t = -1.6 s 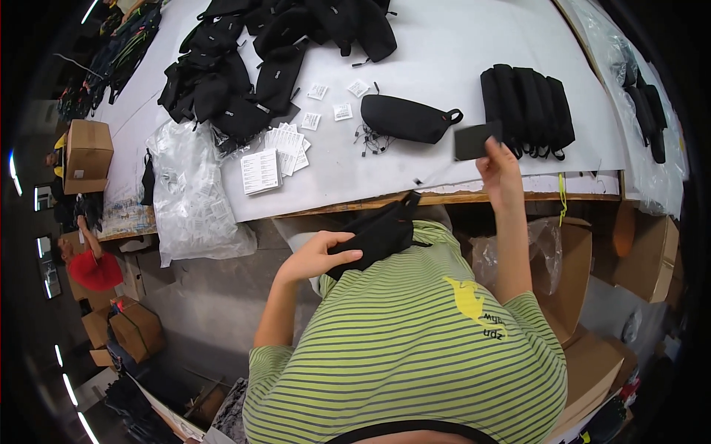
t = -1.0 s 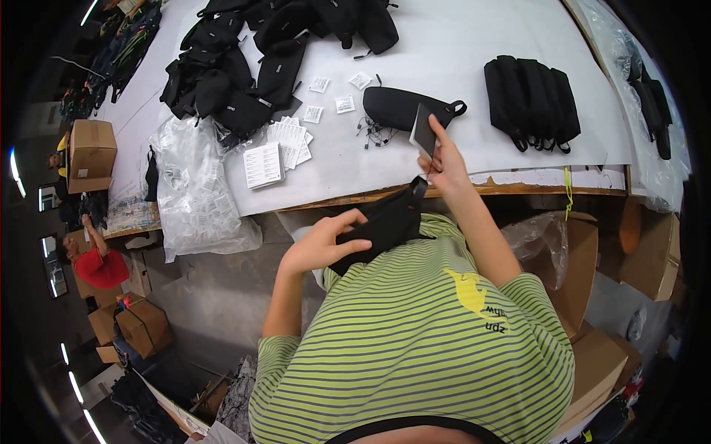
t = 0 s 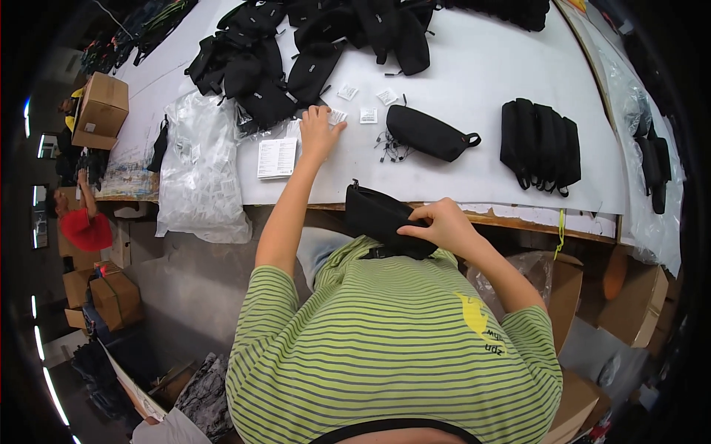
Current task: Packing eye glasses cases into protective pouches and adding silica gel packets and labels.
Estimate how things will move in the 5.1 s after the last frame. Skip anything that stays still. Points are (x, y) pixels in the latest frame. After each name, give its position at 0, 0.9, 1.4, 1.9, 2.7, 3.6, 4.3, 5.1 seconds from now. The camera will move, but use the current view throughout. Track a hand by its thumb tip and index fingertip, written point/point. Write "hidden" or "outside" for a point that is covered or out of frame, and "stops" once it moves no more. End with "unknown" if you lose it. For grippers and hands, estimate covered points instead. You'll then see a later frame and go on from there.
black zippered pouch: (384, 220) (371, 149) (409, 181) (376, 156) (399, 168) (592, 133) (582, 151) (582, 151)
black and white hang tag: (277, 158) (277, 158) (277, 158) (277, 158) (277, 158) (277, 154) (278, 157) (323, 190)
left hand: (338, 119)/(327, 111) (365, 152)/(364, 138) (406, 182)/(407, 169) (367, 140)/(384, 143) (342, 160)/(316, 133) (285, 152)/(258, 142) (267, 157)/(255, 155) (341, 194)/(318, 177)
right hand: (403, 234)/(415, 225) (414, 162)/(417, 167) (439, 138)/(439, 125) (413, 200)/(418, 192) (433, 182)/(423, 152) (596, 166)/(608, 157) (544, 145)/(547, 131) (387, 90)/(392, 88)

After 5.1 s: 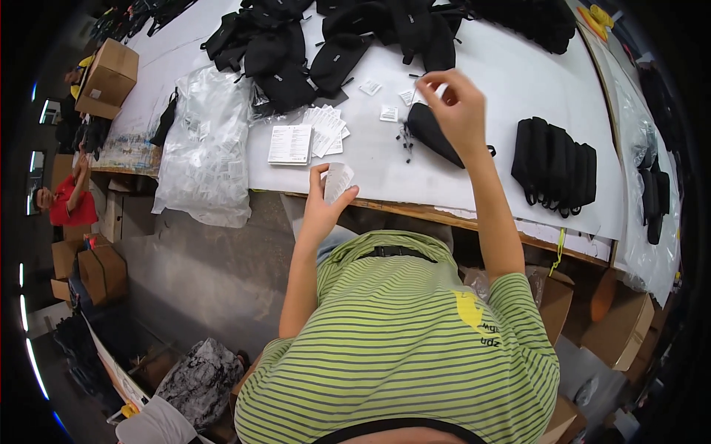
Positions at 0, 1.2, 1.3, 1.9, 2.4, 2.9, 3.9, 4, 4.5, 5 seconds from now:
black zippered pouch: (437, 135) (437, 135) (437, 135) (437, 135) (432, 143) (423, 161) (427, 163) (428, 163) (431, 163) (426, 168)
black and white hang tag: (338, 182) (373, 172) (381, 189) (448, 197) (495, 216) (489, 210) (468, 191) (468, 191) (468, 191) (481, 219)
black tag string: (418, 80) (399, 155) (404, 177) (448, 185) (500, 205) (434, 201) (453, 205) (451, 212) (451, 218) hidden
left hand: (356, 189)/(333, 168) (373, 169)/(373, 163) (366, 168)/(378, 171) (445, 174)/(444, 175) (477, 172)/(479, 161) (426, 204)/(424, 199) (448, 210)/(443, 216) (447, 210)/(443, 215) (451, 213)/(446, 214) (466, 231)/(459, 230)
right hand: (418, 91)/(423, 90) (391, 156)/(394, 151) (398, 167)/(399, 162) (452, 198)/(450, 199) (492, 210)/(491, 213) (440, 208)/(441, 205) (460, 201)/(462, 193) (459, 202)/(462, 194) (457, 210)/(458, 202) (445, 192)/(435, 198)

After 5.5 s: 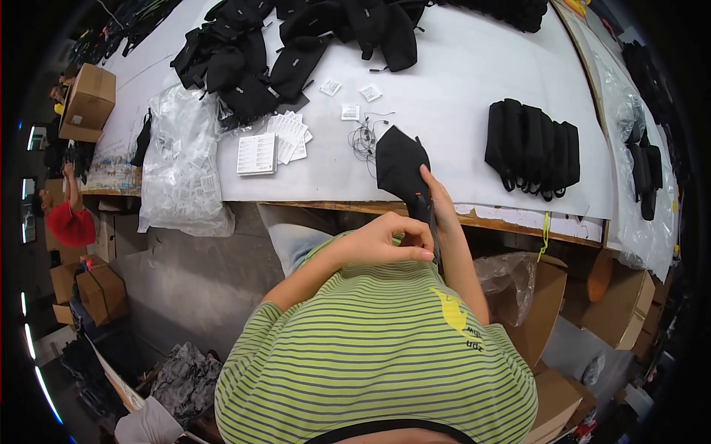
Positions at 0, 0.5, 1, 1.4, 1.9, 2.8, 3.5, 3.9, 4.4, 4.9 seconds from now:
black zippered pouch: (401, 169) (392, 215) (392, 215) (369, 208) (366, 231) (382, 256) (380, 226) (373, 231) (388, 178) (361, 153)
black and white hang tag: (449, 242) (463, 267) (457, 270) (462, 264) (496, 171) (443, 176) hidden hidden hidden hidden
white silica gel packet: (350, 112) (350, 112) (350, 112) (350, 112) (350, 112) (350, 112) (350, 112) (350, 112) (371, 116) hidden
black tag string: hidden hidden hidden hidden (439, 183) (437, 216) hidden hidden hidden hidden
left hand: (428, 256)/(424, 253) (386, 218)/(397, 198) (370, 221)/(376, 205) (337, 220)/(340, 208) (342, 247)/(341, 235) (362, 272)/(355, 255) (368, 233)/(367, 219) (353, 127)/(353, 113) (363, 120)/(361, 112) (354, 148)/(361, 137)
right hand: (424, 166)/(412, 183) (404, 214)/(405, 217) (404, 210)/(419, 214) (427, 217)/(429, 221) (504, 181)/(491, 183) (445, 176)/(428, 180) (390, 224)/(406, 219) (397, 251)/(414, 238) (417, 207)/(422, 196) (413, 185)/(416, 181)

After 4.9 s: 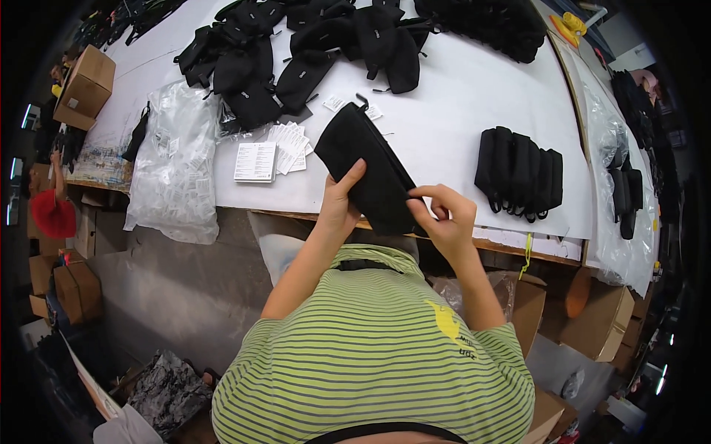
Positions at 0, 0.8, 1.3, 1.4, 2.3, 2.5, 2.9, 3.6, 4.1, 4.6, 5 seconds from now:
black zippered pouch: (369, 169) (377, 184) (389, 190) (404, 181) (606, 195) (554, 185) (562, 179) stops
bunch of silica gel packets: hidden hidden hidden hidden hidden hidden hidden hidden (140, 145) (339, 119) (346, 126)
left hand: (361, 163)/(366, 154) (369, 162)/(375, 162) (354, 167)/(364, 164) (345, 174)/(345, 159) (320, 164)/(331, 166) (283, 141)/(290, 142) (178, 130)/(174, 128) (196, 141)/(188, 136) (149, 133)/(145, 139) (350, 122)/(340, 104) (234, 110)/(227, 104)
right hand: (415, 203)/(418, 199) (400, 221)/(406, 219) (409, 218)/(400, 182) (416, 213)/(414, 173) (576, 206)/(595, 209) (549, 205)/(562, 194) (549, 226)/(571, 217) (541, 235)/(558, 228) (539, 243)/(553, 243) (451, 182)/(459, 169) (425, 194)/(430, 183)

